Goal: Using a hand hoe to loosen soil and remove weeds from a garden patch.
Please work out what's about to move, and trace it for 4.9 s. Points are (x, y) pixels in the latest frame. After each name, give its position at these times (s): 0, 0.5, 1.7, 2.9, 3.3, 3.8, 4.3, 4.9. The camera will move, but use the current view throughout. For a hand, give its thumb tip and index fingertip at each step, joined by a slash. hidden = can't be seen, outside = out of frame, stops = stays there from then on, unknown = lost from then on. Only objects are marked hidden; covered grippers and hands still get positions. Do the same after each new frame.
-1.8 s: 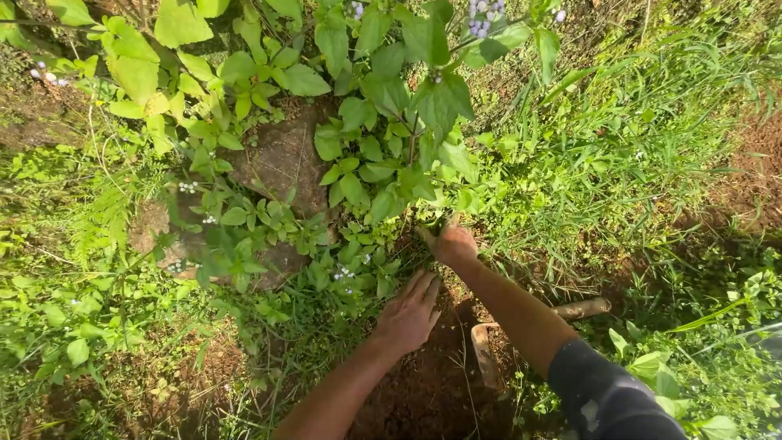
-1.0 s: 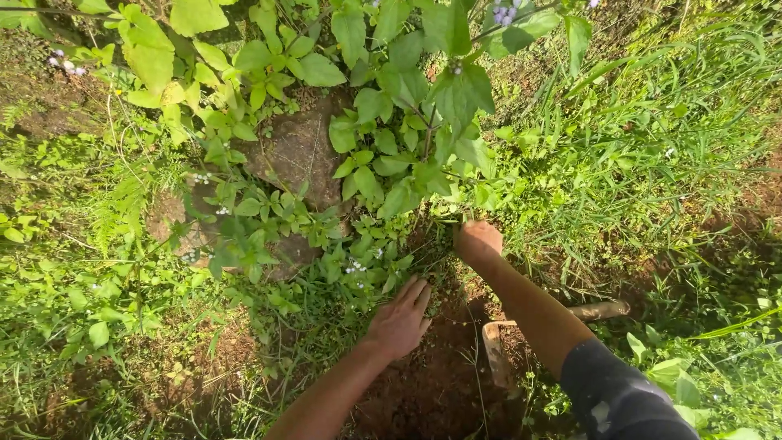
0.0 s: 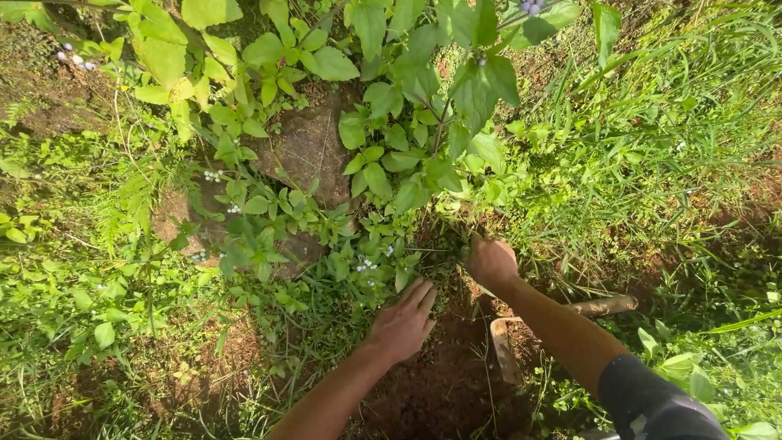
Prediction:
bunch of grassy weeds: (466, 253) (461, 306) (477, 266) (494, 253) (485, 290) (468, 295) (467, 277) (460, 300)
left hand: (432, 323)/(433, 292) (433, 329)/(449, 308) (425, 333)/(433, 301) (423, 329)/(430, 299) (420, 333)/(428, 301) (416, 321)/(424, 287) (410, 327)/(418, 296) (412, 326)/(417, 296)
right hand: (467, 251)/(476, 255) (447, 321)/(456, 306) (476, 267)/(487, 267) (499, 251)/(493, 225) (500, 289)/(499, 286) (462, 293)/(468, 264) (470, 262)/(475, 256) (455, 295)/(452, 273)

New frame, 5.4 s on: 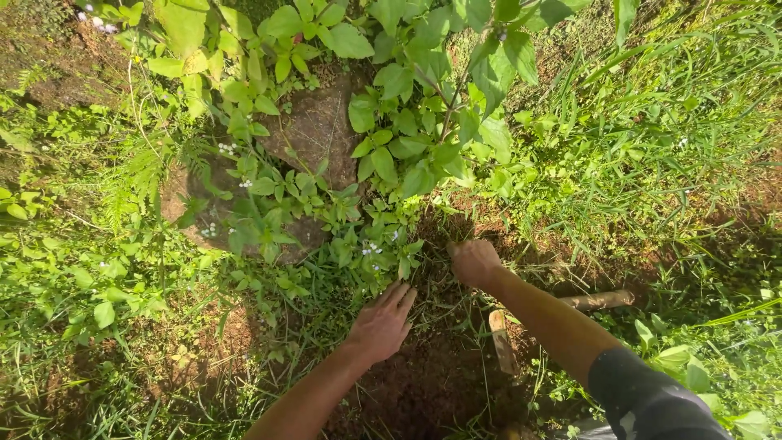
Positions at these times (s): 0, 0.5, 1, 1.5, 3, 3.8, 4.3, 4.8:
bunch of grassy weeds: (456, 276) (463, 285) (451, 303) (445, 288) (427, 297) (451, 371) (445, 359) (445, 359)
left hand: (407, 323)/(412, 292) (409, 327)/(416, 299) (406, 334)/(411, 303) (405, 335)/(409, 304) (400, 337)/(402, 307) (417, 334)/(423, 308) (432, 330)/(440, 302) (426, 329)/(431, 296)
right hand: (458, 265)/(460, 257) (474, 280)/(459, 251) (461, 300)/(453, 296) (458, 280)/(439, 260) (443, 291)/(416, 273) (440, 357)/(447, 341) (475, 310)/(480, 292) (519, 281)/(516, 283)

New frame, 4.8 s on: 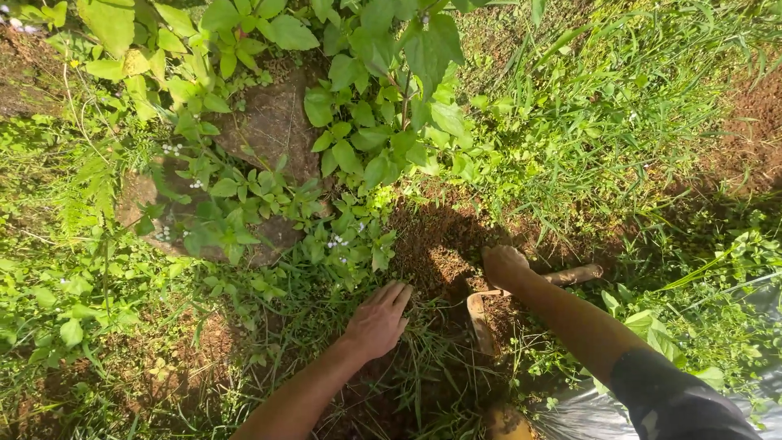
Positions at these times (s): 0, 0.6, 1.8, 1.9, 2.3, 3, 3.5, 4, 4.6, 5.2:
hand hoe with wooden handle: (546, 280) (546, 280) (546, 280) (546, 280) (546, 280) (546, 280) (519, 294) (476, 255) (466, 272) (409, 256)
left hand: (406, 318)/(409, 286) (407, 312)/(409, 282) (395, 318)/(400, 288) (394, 318)/(400, 288) (392, 321)/(398, 290) (404, 318)/(408, 293) (415, 313)/(416, 287) (407, 289)/(404, 266) (360, 290)/(363, 273) (366, 280)/(363, 274)
right hand: (495, 264)/(492, 267) (486, 276)/(480, 270) (464, 262)/(460, 255) (461, 265)/(461, 256) (453, 275)/(453, 267) (471, 270)/(474, 267) (530, 296)/(531, 277) (481, 274)/(495, 264) (474, 308)/(475, 301) (441, 282)/(451, 274)

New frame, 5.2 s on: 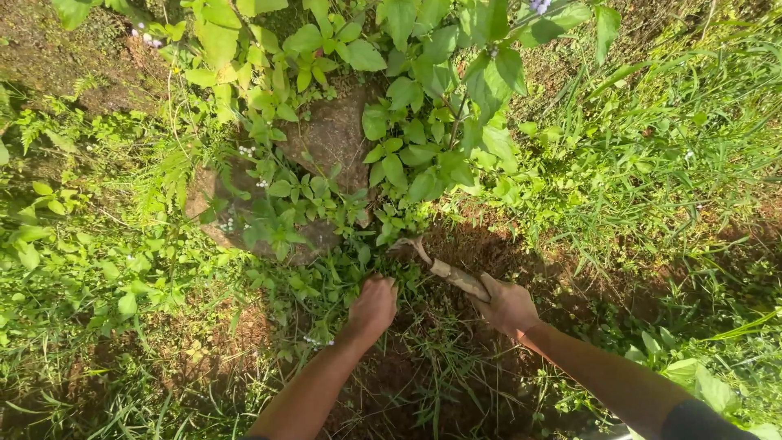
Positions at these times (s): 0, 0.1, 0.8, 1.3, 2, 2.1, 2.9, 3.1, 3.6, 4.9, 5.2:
hand hoe with wooden handle: (447, 271) (451, 272) (443, 271) (440, 269) (440, 274) (453, 273) (459, 278) (459, 277) (461, 288) (477, 329) (481, 353)
bunch of grassy weeds: (445, 351) (445, 351) (445, 351) (445, 351) (445, 351) (445, 351) (445, 351) (445, 351) (445, 351) (446, 383) (447, 406)
left hand: (396, 291)/(393, 285) (394, 292)/(393, 285) (396, 296)/(395, 288) (397, 299)/(396, 291) (405, 314)/(409, 307) (400, 319)/(404, 333) (403, 373)/(414, 377) (395, 354)/(414, 348) (401, 316)/(424, 293) (446, 361)/(452, 315) (448, 388)/(456, 338)
right hand: (472, 302)/(483, 295) (469, 298)/(481, 291) (463, 301)/(475, 294) (468, 301)/(476, 293) (464, 309)/(469, 299) (466, 302)/(473, 304) (470, 318)/(471, 308) (470, 318)/(472, 313) (466, 332)/(471, 327) (478, 381)/(487, 380) (485, 406)/(498, 402)

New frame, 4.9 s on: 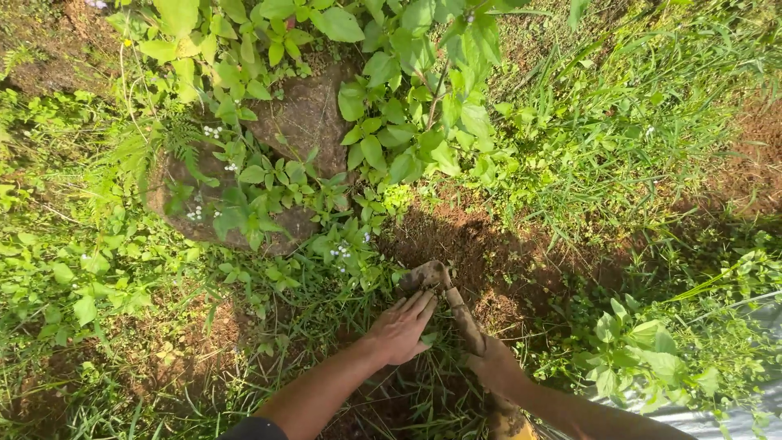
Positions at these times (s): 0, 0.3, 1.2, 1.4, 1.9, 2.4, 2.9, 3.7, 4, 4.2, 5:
hand hoe with wooden handle: (459, 310) (465, 333) (500, 285) (502, 302) (490, 340) (483, 290) (491, 287) (472, 287) (469, 285) (483, 275) (466, 341)
bunch of grassy weeds: (434, 364) (436, 387) stops
left hand: (431, 344)/(435, 298) (434, 370)/(439, 321) (450, 338)/(429, 325) (445, 322)/(432, 303) (447, 369)/(444, 333) (433, 326)/(425, 308) (427, 333)/(426, 309) (427, 323)/(422, 309) (428, 324)/(423, 308) (429, 326)/(422, 308) (433, 358)/(434, 326)
right hand: (462, 361)/(471, 359) (470, 384)/(482, 379) (491, 328)/(496, 324) (494, 348)/(501, 350) (495, 390)/(501, 384) (474, 335)/(483, 330) (479, 333)/(487, 332) (470, 334)/(477, 328) (470, 333)/(479, 332) (473, 320)/(482, 315) (473, 395)/(483, 397)

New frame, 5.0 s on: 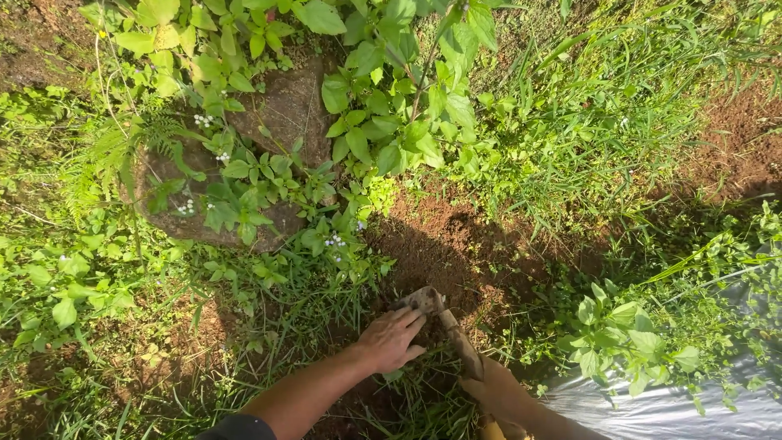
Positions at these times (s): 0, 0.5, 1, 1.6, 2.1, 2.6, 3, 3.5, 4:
hand hoe with wooden handle: (453, 330) (474, 279) (450, 312) (466, 306) (455, 302) (441, 263) (436, 255) (422, 263) (421, 259)
left hand: (422, 348)/(422, 317) (426, 347)/(420, 324) (420, 334)/(415, 308) (423, 353)/(418, 323) (391, 297)/(406, 279) (328, 277)/(334, 262) (335, 307)/(354, 279) (333, 292)/(359, 268) (343, 285)/(367, 267)
right hand: (461, 382)/(471, 383) (466, 325)/(478, 309) (456, 362)/(465, 359) (466, 352)/(472, 346) (461, 348)/(467, 342) (438, 308)/(449, 297) (433, 296)/(440, 289) (426, 302)/(436, 289) (421, 303)/(429, 291)

